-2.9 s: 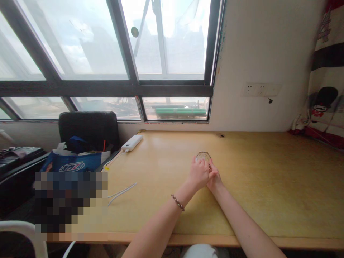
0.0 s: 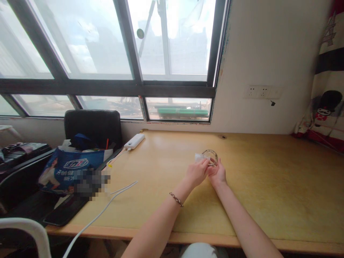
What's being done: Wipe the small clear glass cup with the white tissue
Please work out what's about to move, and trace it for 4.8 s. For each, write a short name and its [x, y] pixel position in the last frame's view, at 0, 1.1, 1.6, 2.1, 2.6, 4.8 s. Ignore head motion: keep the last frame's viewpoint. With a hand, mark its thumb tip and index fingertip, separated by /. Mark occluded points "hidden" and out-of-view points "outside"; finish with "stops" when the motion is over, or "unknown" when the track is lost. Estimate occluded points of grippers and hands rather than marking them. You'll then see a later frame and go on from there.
white tissue: [199, 158] [198, 154] [200, 154] [201, 154] [202, 154] [218, 166]
left hand: [211, 168]/[211, 163] [204, 163]/[207, 154] [198, 154]/[198, 153] [203, 158]/[207, 153] [207, 162]/[208, 153] [221, 180]/[226, 170]
right hand: [218, 158]/[212, 158] [223, 157]/[217, 156] [219, 157]/[215, 154] [221, 157]/[218, 153] [225, 159]/[218, 154] unknown

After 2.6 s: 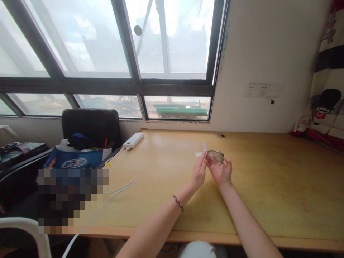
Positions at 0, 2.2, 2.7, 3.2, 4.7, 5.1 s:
small clear glass cup: [214, 158] hidden [221, 163] [212, 166] [219, 162] [215, 164]
white tissue: [201, 153] [217, 164] [212, 159] [205, 154] [216, 166] [205, 157]
left hand: [206, 161]/[207, 152] [220, 179]/[225, 168] [212, 171]/[217, 161] [204, 160]/[209, 155] [215, 178]/[219, 168] [209, 167]/[211, 159]

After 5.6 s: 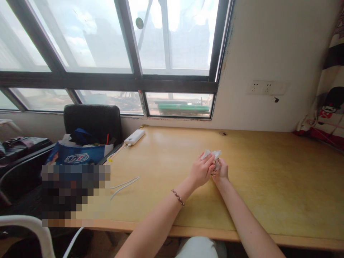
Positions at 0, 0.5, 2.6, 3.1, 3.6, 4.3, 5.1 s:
white tissue: [211, 156] [221, 165] [218, 163] [209, 154] [217, 161] [212, 156] [214, 162]
left hand: [214, 167]/[217, 157] [220, 178]/[226, 168] [215, 172]/[220, 164] [211, 164]/[215, 156] [215, 171]/[220, 163] [213, 167]/[218, 158] [210, 159]/[219, 163]
right hand: [217, 158]/[214, 157] [228, 162]/[229, 157] unknown

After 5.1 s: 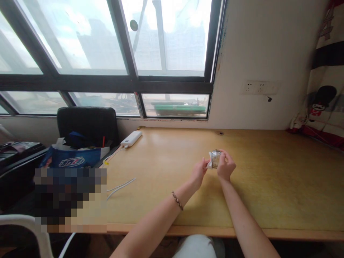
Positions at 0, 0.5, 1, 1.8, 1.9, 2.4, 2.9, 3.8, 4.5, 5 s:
small clear glass cup: [216, 159] [208, 159] [208, 164] [203, 154] [206, 153] [226, 149] [248, 149] stops
white tissue: [210, 161] [205, 155] [204, 164] [198, 161] [199, 161] [197, 151] [197, 151] [201, 153] [207, 161] [210, 164]
left hand: [205, 159]/[215, 161] [202, 155]/[209, 157] [202, 158]/[209, 164] [194, 154]/[200, 158] [196, 155]/[202, 158] [195, 154]/[197, 152] [199, 157]/[198, 151] [200, 157]/[202, 154] [204, 162]/[204, 166] [207, 162]/[207, 164]
right hand: [224, 154]/[220, 151] [207, 159]/[209, 151] [210, 160]/[215, 149] [201, 162]/[200, 160] [203, 161]/[202, 159] [224, 155]/[224, 154] [246, 153]/[248, 153] [219, 150]/[219, 149] [211, 157]/[211, 157] [214, 156]/[214, 160]

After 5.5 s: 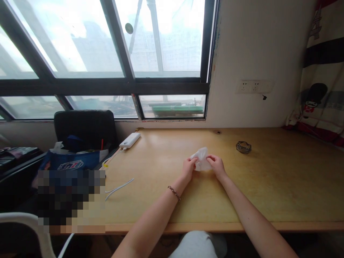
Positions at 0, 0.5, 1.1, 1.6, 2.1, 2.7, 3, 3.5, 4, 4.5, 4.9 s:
white tissue: [201, 159] [200, 159] [203, 156] [202, 154] [203, 154] [205, 156] [201, 152] [202, 154] [203, 155] stops
left hand: [198, 158]/[199, 160] [198, 158]/[196, 159] [197, 156]/[193, 159] [192, 153]/[191, 156] [190, 153]/[190, 156] [202, 162]/[203, 156] [197, 155]/[200, 155] [194, 152]/[198, 156] [201, 159]/[201, 158] [198, 156]/[198, 157] [196, 154]/[193, 152]
right hand: [206, 158]/[204, 158] [203, 160]/[203, 155] [209, 155]/[208, 157] [211, 154]/[210, 156] [211, 154]/[212, 155] [210, 155]/[210, 153] [211, 156]/[209, 148] [208, 157]/[206, 156] [207, 159]/[205, 155] [208, 156]/[207, 158] [211, 154]/[214, 153]

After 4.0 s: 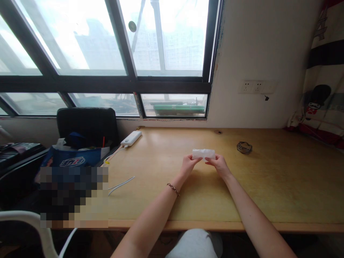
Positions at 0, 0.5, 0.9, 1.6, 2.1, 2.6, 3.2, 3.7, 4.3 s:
white tissue: [204, 154] [203, 156] [205, 155] [204, 155] [210, 161] [206, 164] [203, 158] [201, 160] [208, 149]
left hand: [202, 158]/[202, 157] [199, 156]/[199, 157] [197, 154]/[194, 151] [201, 157]/[196, 149] [206, 172]/[210, 162] [207, 173]/[210, 172] [209, 168]/[209, 167] [205, 166]/[208, 165] [204, 166]/[208, 169]
right hand: [208, 159]/[206, 155] [209, 155]/[208, 157] [212, 154]/[215, 153] [213, 153]/[216, 150] [215, 152]/[218, 151] [213, 153]/[215, 151] [208, 156]/[206, 158] [210, 154]/[202, 160] [220, 149]/[215, 144]

